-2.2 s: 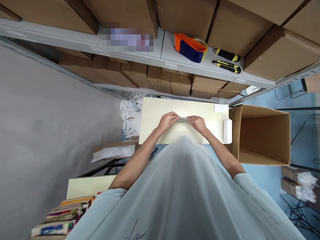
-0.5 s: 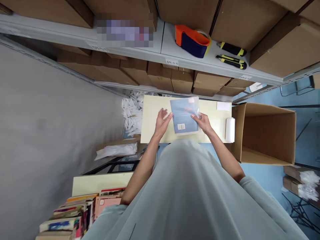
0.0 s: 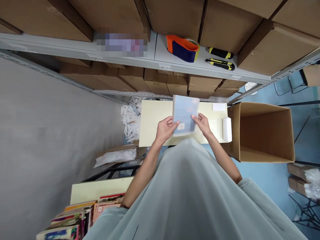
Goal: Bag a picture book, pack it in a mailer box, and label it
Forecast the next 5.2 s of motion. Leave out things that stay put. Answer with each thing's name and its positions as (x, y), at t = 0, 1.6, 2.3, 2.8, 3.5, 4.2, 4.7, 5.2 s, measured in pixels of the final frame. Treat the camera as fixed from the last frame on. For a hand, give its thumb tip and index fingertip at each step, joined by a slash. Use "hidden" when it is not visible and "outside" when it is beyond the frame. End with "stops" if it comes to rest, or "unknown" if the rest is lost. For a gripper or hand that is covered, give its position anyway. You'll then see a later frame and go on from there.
blue picture book in clear bag: (185, 115) (195, 122) (150, 115) (152, 112) stops
left hand: (181, 121)/(180, 118) (193, 128)/(196, 121) (141, 114)/(143, 118) (143, 111)/(145, 112) (107, 184)/(107, 177) outside outside outside
right hand: (193, 114)/(192, 113) (189, 115)/(185, 114) (154, 116)/(158, 117) unknown

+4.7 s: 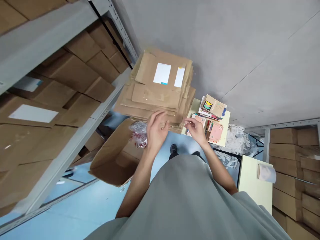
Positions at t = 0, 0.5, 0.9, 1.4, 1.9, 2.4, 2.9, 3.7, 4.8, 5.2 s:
brown cardboard mailer box: hidden hidden (172, 106) (175, 108) (174, 107) (180, 108) (239, 113) outside (301, 224) (299, 230)
left hand: (169, 122)/(168, 112) (172, 113)/(172, 103) (164, 107)/(165, 98) (168, 116)/(171, 106) (165, 114)/(169, 106) (163, 116)/(168, 108) (174, 117)/(178, 108) (314, 202)/(305, 187) (313, 238)/(300, 228) (300, 236)/(297, 234)
right hand: (184, 123)/(183, 123) (175, 120)/(180, 125) (173, 115)/(178, 120) (179, 119)/(180, 119) (177, 116)/(180, 116) (188, 120)/(188, 120) (252, 158)/(244, 158) outside outside outside

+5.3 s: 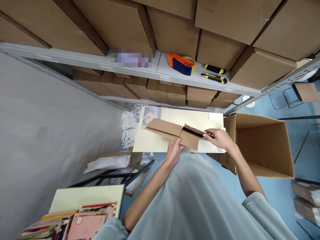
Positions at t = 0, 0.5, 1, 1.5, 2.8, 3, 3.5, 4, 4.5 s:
brown cardboard mailer box: (179, 133) (196, 130) (189, 126) (190, 121) (187, 126) (186, 123) (188, 124) (187, 125) (188, 127)
left hand: (184, 137)/(181, 142) (172, 139)/(172, 131) (164, 126)/(166, 117) (169, 115)/(170, 113) (164, 132)/(162, 129) (168, 132)/(165, 127) (168, 133)/(168, 133) (174, 127)/(160, 103) (173, 123)/(172, 120)
right hand: (204, 136)/(203, 135) (216, 118)/(219, 123) (212, 125)/(211, 118) (211, 120)/(209, 117) (210, 124)/(213, 117) (205, 126)/(206, 119) (214, 147)/(208, 129) (208, 134)/(215, 117) (205, 129)/(207, 124)

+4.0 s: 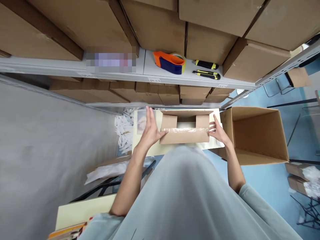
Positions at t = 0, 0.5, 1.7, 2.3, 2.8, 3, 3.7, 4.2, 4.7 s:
orange and blue tape dispenser: (169, 62) (169, 62) (169, 62) (169, 62) (166, 59) (161, 60) (169, 128) (171, 150) (188, 141)
left hand: (171, 130)/(153, 107) (169, 126)/(169, 122) (166, 125)/(165, 121) (166, 109)/(167, 106) (163, 74)/(165, 66) (158, 87)/(158, 80) (146, 155)/(144, 139) (141, 161)/(142, 164) (142, 141)/(144, 145)
right hand: (207, 132)/(212, 114) (203, 129)/(205, 122) (201, 123)/(200, 122) (195, 111)/(193, 108) (171, 68)/(173, 60) (162, 67)/(165, 65) (162, 147)/(166, 140) (176, 159)/(179, 156) (190, 148)/(202, 144)

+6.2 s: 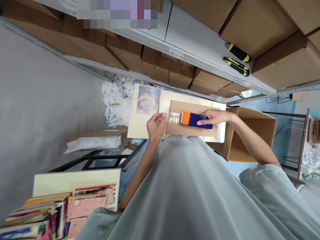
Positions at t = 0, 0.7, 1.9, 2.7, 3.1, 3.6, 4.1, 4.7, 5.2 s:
brown cardboard mailer box: (192, 119) (192, 119) (189, 124) (185, 123) stops
orange and blue tape dispenser: (196, 120) (242, 128) (237, 133) (232, 118) (229, 111) (202, 28) (201, 39) stops
left hand: (166, 113)/(164, 113) (172, 113)/(170, 114) (169, 118)/(171, 121) (168, 120)/(168, 119) (183, 114)/(182, 108) (209, 67)/(214, 46) (168, 120)/(165, 112) (176, 122)/(171, 122) (174, 119)/(171, 121)
right hand: (197, 127)/(205, 128) (245, 134)/(246, 137) (240, 138)/(238, 140) unknown

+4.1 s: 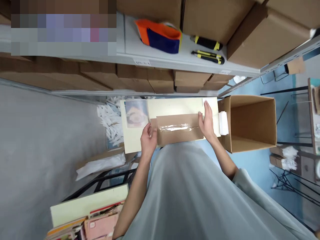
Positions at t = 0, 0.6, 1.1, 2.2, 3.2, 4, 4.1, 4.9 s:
brown cardboard mailer box: (179, 129) (178, 128) (177, 127) (176, 123) (172, 133) (175, 124) (176, 123) (175, 118)
translucent white wrapping sheet: (214, 124) (214, 124) (214, 124) (214, 124) (201, 108) (213, 122) stops
left hand: (156, 128)/(153, 121) (167, 127)/(162, 129) (162, 126)/(161, 128) unknown
right hand: (199, 111)/(204, 98) (197, 123)/(204, 118) (199, 122)/(205, 114) (203, 118)/(201, 117) (203, 110)/(204, 108) unknown

